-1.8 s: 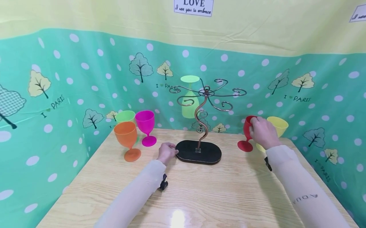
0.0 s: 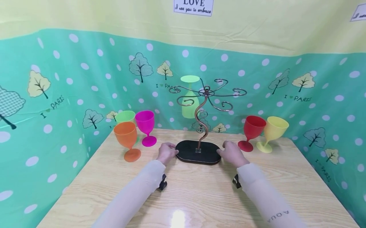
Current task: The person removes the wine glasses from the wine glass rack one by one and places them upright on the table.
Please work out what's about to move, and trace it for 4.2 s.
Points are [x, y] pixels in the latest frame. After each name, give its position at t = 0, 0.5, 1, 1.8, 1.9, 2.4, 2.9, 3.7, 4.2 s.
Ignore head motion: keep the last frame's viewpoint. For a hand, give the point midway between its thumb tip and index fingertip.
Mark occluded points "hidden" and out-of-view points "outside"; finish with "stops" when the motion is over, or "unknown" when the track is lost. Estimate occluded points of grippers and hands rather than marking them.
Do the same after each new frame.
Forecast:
light green plastic wine glass: [190, 101] [190, 101] [190, 101] [190, 101] [190, 101] [186, 102] [187, 102] [187, 103] [181, 102]
left hand: [174, 150] [171, 145] [165, 112] [178, 86] [178, 87] [176, 78] [179, 80] [175, 83] [172, 79]

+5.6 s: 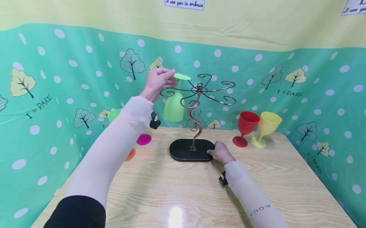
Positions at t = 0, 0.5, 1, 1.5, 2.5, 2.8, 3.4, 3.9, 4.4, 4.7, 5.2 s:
light green plastic wine glass: [175, 103] [169, 102] [158, 104] [153, 116] [169, 142] [180, 148] [188, 149] [194, 150] [208, 148] [219, 147] [233, 146]
left hand: [172, 71] [159, 73] [143, 79] [137, 94] [151, 125] [158, 132] [161, 135] [163, 143] [168, 151] stops
right hand: [210, 151] [210, 151] [210, 151] [210, 150] [208, 146] [200, 151] [203, 153] [211, 153] [223, 147] [234, 146] [245, 143]

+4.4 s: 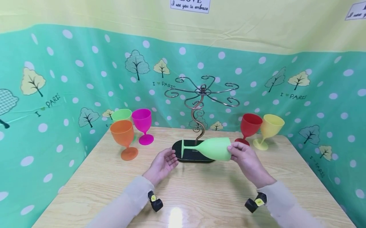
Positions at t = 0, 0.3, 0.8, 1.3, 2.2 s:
light green plastic wine glass: [210, 149] [222, 148] [236, 148] [251, 144] [264, 141]
right hand: [225, 148] [236, 148] [248, 144] [255, 142] [266, 139]

